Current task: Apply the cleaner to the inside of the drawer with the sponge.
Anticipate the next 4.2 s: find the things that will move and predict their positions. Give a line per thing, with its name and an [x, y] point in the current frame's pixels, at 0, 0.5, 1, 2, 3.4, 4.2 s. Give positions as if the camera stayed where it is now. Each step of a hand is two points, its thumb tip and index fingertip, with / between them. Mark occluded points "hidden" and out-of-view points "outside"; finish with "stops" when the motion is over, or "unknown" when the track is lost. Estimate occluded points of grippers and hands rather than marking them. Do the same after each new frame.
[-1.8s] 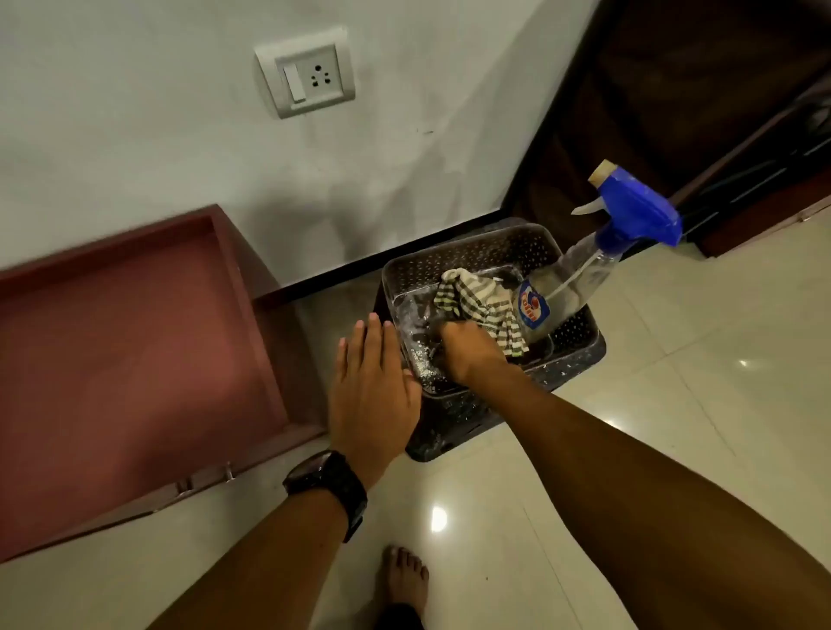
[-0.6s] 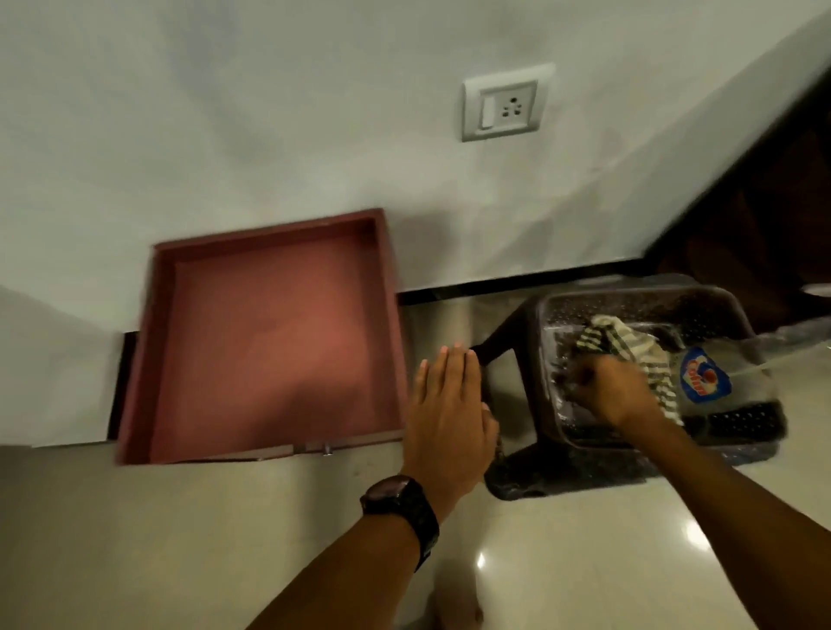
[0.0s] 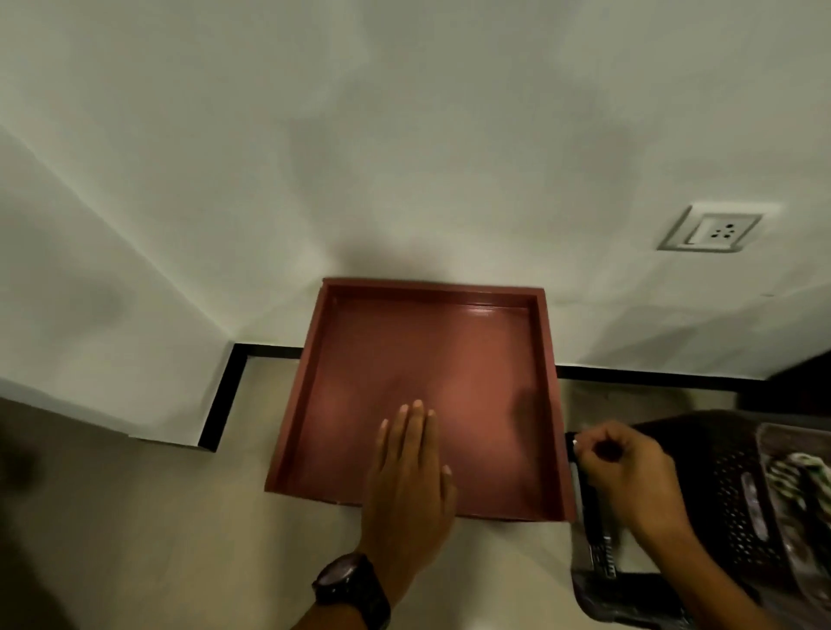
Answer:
small white chalk-like piece: [574, 446] [464, 401] [477, 354] hidden hidden hidden
left hand: [440, 469]/[428, 420] [329, 418]/[318, 384] [317, 378]/[303, 355] [330, 372]/[317, 345] [350, 391]/[337, 361] [331, 361]/[320, 334]
right hand: [577, 452]/[575, 453] [467, 407]/[464, 408] [479, 356]/[481, 352] [359, 404]/[355, 394] [414, 414]/[409, 402] [417, 319]/[417, 324]

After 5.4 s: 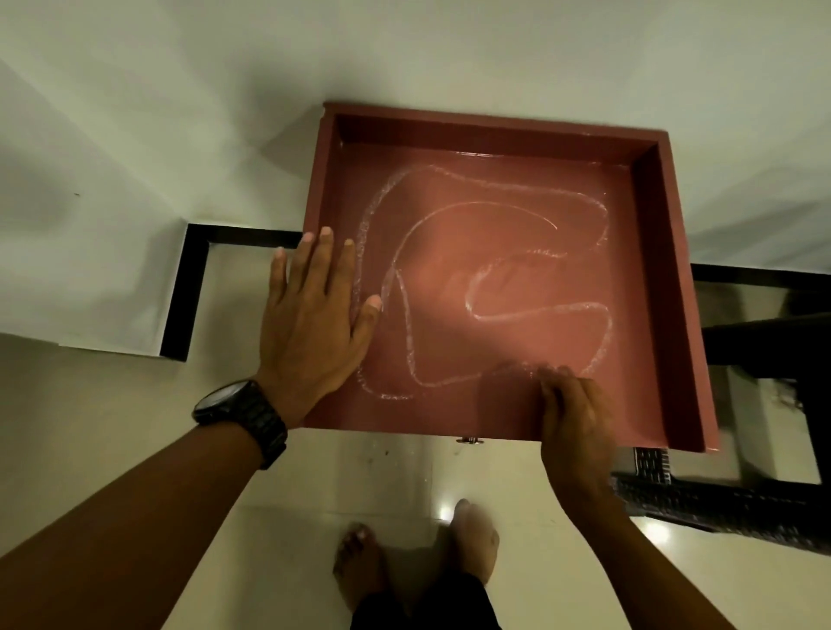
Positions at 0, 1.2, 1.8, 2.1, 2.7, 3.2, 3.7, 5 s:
left hand: [373, 293]/[342, 243] [394, 293]/[359, 244] [395, 279]/[362, 230] [400, 269]/[372, 221] [358, 239]/[329, 192] [335, 220]/[311, 178] [302, 225]/[272, 178] [336, 263]/[312, 217]
right hand: [552, 394]/[553, 382] [594, 418]/[596, 405] [599, 260]/[594, 260] [575, 274]/[568, 284] [448, 177]/[442, 180] [316, 297]/[306, 287] [345, 260]/[336, 261] [362, 382]/[358, 381]

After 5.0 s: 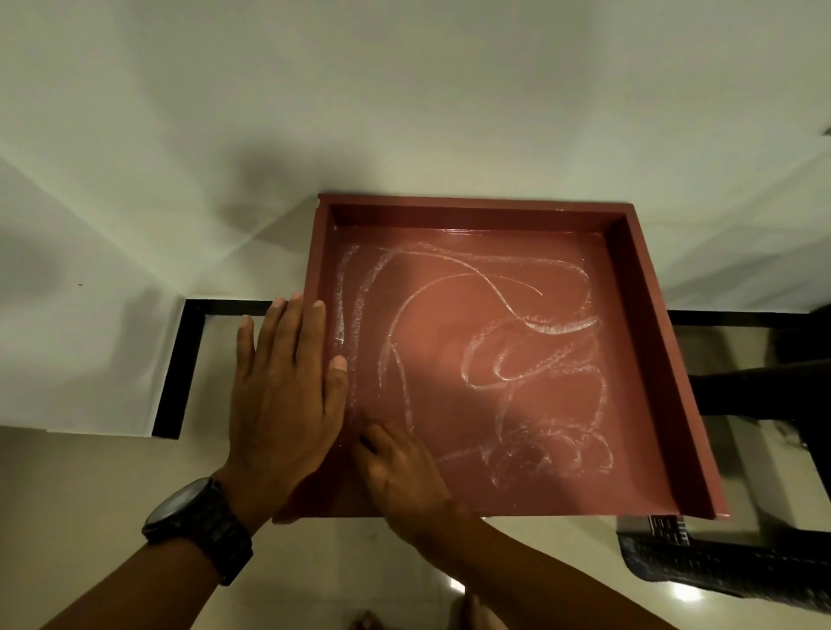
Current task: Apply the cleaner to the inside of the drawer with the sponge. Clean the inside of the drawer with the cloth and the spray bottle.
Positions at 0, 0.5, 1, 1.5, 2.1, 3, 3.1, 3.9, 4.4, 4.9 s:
small white chalk-like piece: hidden hidden hidden [579, 409] [736, 605] outside outside outside outside outside
left hand: [335, 352]/[312, 306] [351, 362]/[327, 312] [351, 369]/[326, 320] [358, 351]/[328, 306] [363, 357]/[331, 313] [388, 380]/[352, 322] [391, 382]/[357, 326] [637, 401]/[576, 324] outside outside
right hand: [364, 464]/[360, 462] [476, 313]/[462, 322] [536, 297]/[527, 303] [591, 402]/[588, 402] [751, 617]/[745, 620] outside outside outside outside outside

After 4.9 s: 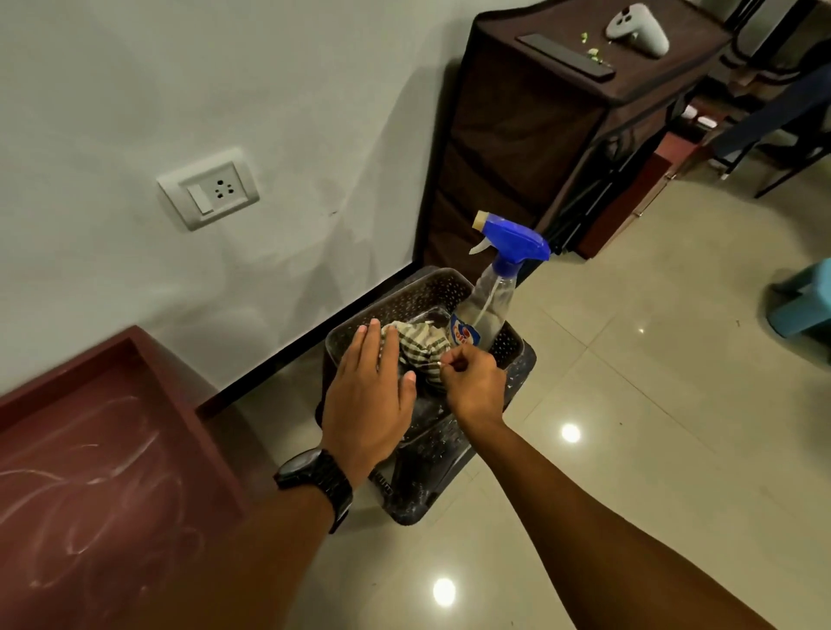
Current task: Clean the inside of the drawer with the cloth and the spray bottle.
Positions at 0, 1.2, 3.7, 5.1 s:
striped cloth: [419, 347] [435, 352] hidden outside
clear spray bottle with blue trigger head: [491, 294] [491, 294] hidden [213, 575]
left hand: [407, 369]/[388, 329] [426, 361]/[413, 341] unknown
right hand: [448, 362]/[441, 363] [512, 283]/[539, 245] unknown

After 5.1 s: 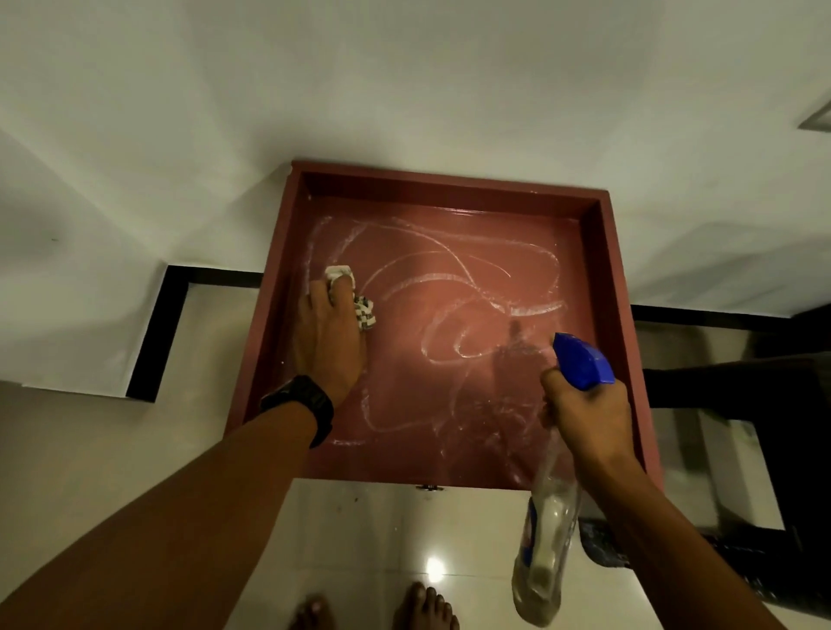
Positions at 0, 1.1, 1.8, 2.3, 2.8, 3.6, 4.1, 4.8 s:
striped cloth: [353, 297] [317, 315] [310, 344] [403, 401] [333, 344] [235, 365] [262, 381] [286, 359]
clear spray bottle with blue trigger head: [557, 483] [444, 473] outside [622, 612] [556, 464] [337, 511] [582, 614] [475, 466]
left hand: [352, 323]/[343, 279] [321, 334]/[304, 296] [315, 373]/[300, 329] [404, 434]/[398, 380] [341, 370]/[323, 324] [256, 398]/[222, 344] [276, 413]/[251, 357] [297, 399]/[276, 338]
right hand: [543, 377]/[548, 379] [405, 346]/[416, 359] [448, 522]/[456, 530] [611, 496]/[617, 504] [538, 342]/[546, 345] [300, 529]/[309, 537] [589, 502]/[599, 514] [415, 329]/[432, 355]

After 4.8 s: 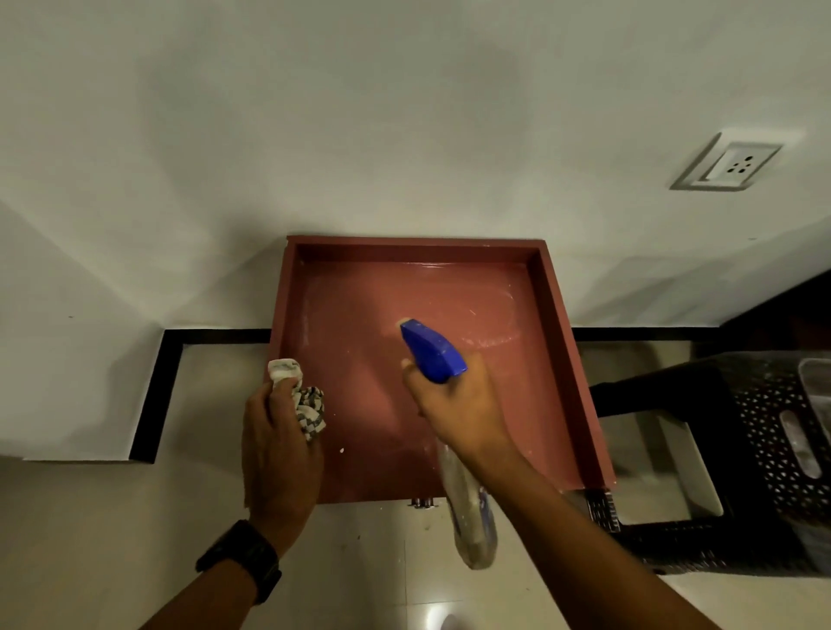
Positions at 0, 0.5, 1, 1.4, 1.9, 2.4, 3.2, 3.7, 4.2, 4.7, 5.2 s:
striped cloth: [301, 399] [322, 392] [332, 397] [327, 420] [331, 384] [333, 312] [335, 324] [441, 275] [533, 313] [444, 449] [326, 413]
clear spray bottle with blue trigger head: [458, 461] [574, 526] [539, 575] [535, 576] [528, 535] [513, 487] [523, 425] [570, 431] [590, 443] [567, 449] [537, 481]
left hand: [311, 432]/[293, 382] [331, 422]/[314, 373] [344, 423]/[323, 380] [333, 451]/[319, 406] [360, 384]/[313, 362] [349, 323]/[320, 301] [350, 337]/[321, 309] [451, 290]/[428, 273] [531, 326]/[527, 301] [447, 474]/[438, 433] [341, 428]/[315, 403]
right hand: [404, 364]/[418, 381] [560, 434]/[566, 440] [515, 482]/[519, 486] [508, 493]/[513, 486] [507, 484]/[513, 477] [500, 438]/[504, 430] [507, 341]/[511, 336] [554, 359]/[557, 360] [578, 362]/[581, 362] [551, 359]/[553, 355] [522, 394]/[524, 391]

